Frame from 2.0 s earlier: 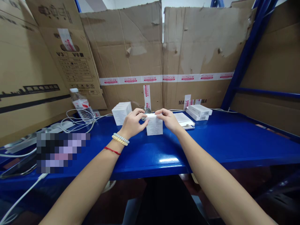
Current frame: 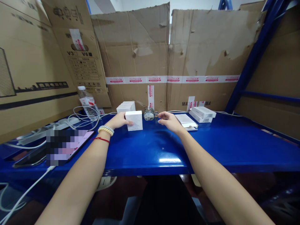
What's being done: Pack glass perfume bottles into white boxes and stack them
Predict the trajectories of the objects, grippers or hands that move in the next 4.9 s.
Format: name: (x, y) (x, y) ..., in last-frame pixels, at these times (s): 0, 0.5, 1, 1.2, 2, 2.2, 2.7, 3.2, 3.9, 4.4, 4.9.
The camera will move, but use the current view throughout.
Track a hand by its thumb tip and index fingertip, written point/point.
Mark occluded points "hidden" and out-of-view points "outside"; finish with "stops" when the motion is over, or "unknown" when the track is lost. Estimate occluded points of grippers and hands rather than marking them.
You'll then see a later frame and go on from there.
closed white box: (134, 121) (122, 119) stops
white box with open flaps: (187, 122) (187, 122) (187, 122) (190, 124) (157, 131) (154, 132) (153, 120) (150, 126) (168, 115) (173, 123) (174, 122)
left hand: (134, 124)/(133, 118) (121, 120)/(118, 111) (123, 121)/(119, 115) (120, 117)/(113, 107) (154, 136)/(156, 118) (154, 140)/(157, 121) (150, 133)/(148, 114) (152, 131)/(154, 116) (152, 130)/(151, 116) (150, 129)/(149, 121) (147, 121)/(145, 114)
right hand: (159, 121)/(158, 117) (158, 124)/(157, 121) (159, 125)/(156, 123) (170, 120)/(174, 114) (163, 140)/(157, 125) (158, 136)/(153, 123) (160, 116)/(158, 115) (158, 123)/(155, 117) (177, 111)/(174, 106) (174, 119)/(170, 116) (177, 119)/(175, 113)

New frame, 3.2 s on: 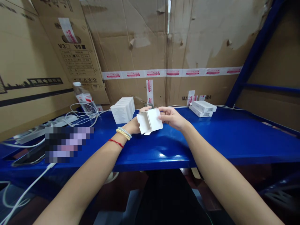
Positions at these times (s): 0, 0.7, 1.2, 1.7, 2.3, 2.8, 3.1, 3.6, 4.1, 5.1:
white box with open flaps: (150, 121) (168, 110) (173, 118) (175, 117) (176, 117) (175, 118) (174, 118) (175, 118) stops
left hand: (152, 127)/(153, 111) (151, 126)/(150, 112) (149, 125)/(149, 117) (146, 116)/(144, 110) (148, 113)/(145, 109) (145, 114)/(144, 110) (145, 115)/(144, 111) (150, 114)/(146, 109) (147, 112)/(144, 110) (146, 115)/(144, 110)
right hand: (158, 118)/(154, 112) (176, 106)/(174, 100) (174, 114)/(170, 111) (177, 114)/(174, 108) (176, 114)/(173, 110) (173, 115)/(171, 111) (169, 116)/(170, 113) (169, 116)/(170, 116) (171, 116)/(172, 116) (172, 116)/(173, 115)

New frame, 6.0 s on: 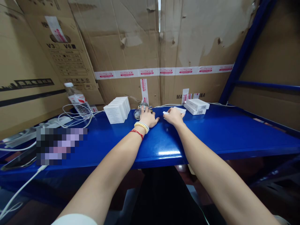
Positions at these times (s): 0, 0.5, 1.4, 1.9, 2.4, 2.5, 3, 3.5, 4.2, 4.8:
round glass perfume bottle: (138, 114) (138, 114) (138, 114) (138, 114) (138, 114) (138, 114) (138, 114) (138, 114) (141, 115) (149, 119)
gold bottle cap: hidden hidden (161, 111) (169, 104) (155, 118) (155, 118) (155, 121) (155, 121) hidden hidden
small spray pump with tube: (151, 116) (151, 116) (151, 116) (161, 121) (149, 106) (150, 106) (156, 108) (156, 107) (153, 121) (160, 116)
left hand: (159, 117)/(153, 114) (153, 119)/(157, 120) (155, 112)/(158, 108) (160, 122)/(163, 123) (146, 106)/(151, 103) (146, 106)/(151, 101) (153, 109)/(157, 103) (155, 108)/(155, 100) (141, 117)/(139, 110) (149, 123)/(149, 116)
right hand: (166, 115)/(167, 113) (165, 114)/(167, 113) (159, 113)/(158, 109) (165, 105)/(167, 102) (154, 121)/(153, 117) (154, 122)/(153, 118) (158, 114)/(155, 109) (157, 105)/(157, 107) (155, 123)/(152, 122) (158, 114)/(156, 114)

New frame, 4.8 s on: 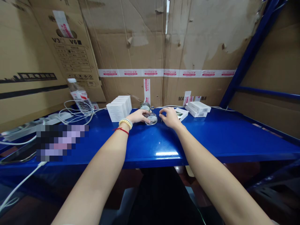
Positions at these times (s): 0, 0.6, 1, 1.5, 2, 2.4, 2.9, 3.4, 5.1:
round glass perfume bottle: (151, 119) (156, 123) (156, 123) (156, 123) (156, 123) (156, 123) (156, 123) (155, 123) (150, 118)
small spray pump with tube: (162, 117) (156, 114) (155, 114) (156, 112) (156, 113) (156, 113) (157, 113) (156, 113) hidden
left hand: (151, 123)/(151, 116) (157, 124)/(157, 122) (156, 120)/(157, 117) (158, 113)/(155, 112) (158, 113)/(157, 113) (159, 113)/(157, 113) (158, 113)/(158, 113) (157, 112)/(156, 113) (153, 109)/(152, 111)
right hand: (160, 115)/(158, 114) (156, 114)/(155, 111) (155, 115)/(155, 112) (155, 115)/(155, 113) (155, 117)/(156, 113) (155, 118)/(157, 109) (155, 123)/(155, 112) (155, 122)/(155, 112) (153, 121)/(155, 121)

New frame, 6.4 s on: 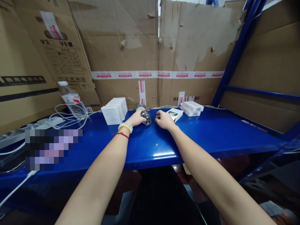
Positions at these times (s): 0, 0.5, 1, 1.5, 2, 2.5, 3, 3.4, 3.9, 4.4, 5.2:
white box with open flaps: (175, 114) (175, 114) (175, 114) (175, 114) (169, 116) (168, 116) (166, 114) (167, 110) (163, 111) (162, 116) (160, 121)
round glass perfume bottle: (146, 119) (153, 121) (153, 121) (152, 121) (149, 119) (149, 119) (150, 119) (149, 118) (146, 117) (145, 115) (157, 111)
gold bottle cap: (158, 116) (156, 108) (153, 112) (152, 112) (150, 111) (149, 111) (149, 111) (148, 111) (145, 109) (146, 108) (162, 104)
left hand: (146, 121)/(147, 113) (152, 123)/(151, 116) (155, 123)/(151, 118) (153, 122)/(150, 117) (152, 120)/(145, 117) (153, 122)/(147, 117) (153, 122)/(147, 118) (150, 121)/(146, 118) (148, 121)/(143, 118) (147, 118)/(142, 118) (157, 114)/(155, 112)
right hand: (157, 119)/(156, 114) (156, 109)/(155, 104) (154, 113)/(151, 108) (153, 114)/(150, 107) (166, 123)/(168, 114) (167, 113)/(167, 113) (168, 108)/(167, 110) (174, 102)/(172, 103) (175, 108)/(175, 104) (171, 112)/(170, 110) (153, 111)/(157, 107)

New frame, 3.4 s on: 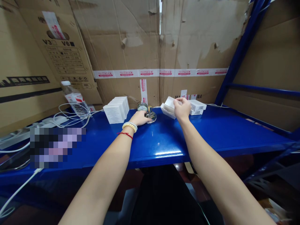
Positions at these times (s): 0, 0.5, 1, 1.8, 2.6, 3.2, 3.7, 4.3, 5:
white box with open flaps: (169, 108) (165, 110) (164, 115) (162, 120) (160, 118) (161, 118) (160, 118) (154, 115) (152, 108)
round glass perfume bottle: (151, 117) (148, 116) (147, 114) (160, 110) (175, 113) stops
gold bottle cap: (150, 109) (147, 108) (147, 107) (164, 102) (177, 105) stops
left hand: (152, 120)/(148, 117) (149, 120)/(145, 117) (149, 116)/(144, 117) (159, 113)/(157, 111) (155, 121)/(155, 117) (169, 122)/(155, 113) (161, 124)/(154, 114) (149, 116)/(148, 115) (148, 108)/(146, 110)
right hand: (176, 101)/(175, 101) (177, 107)/(177, 102) (173, 111)/(172, 108) (155, 110)/(159, 106) (171, 111)/(178, 107) (169, 112)/(178, 109) (173, 105)/(170, 104) (165, 117)/(159, 109) (159, 111)/(159, 107)

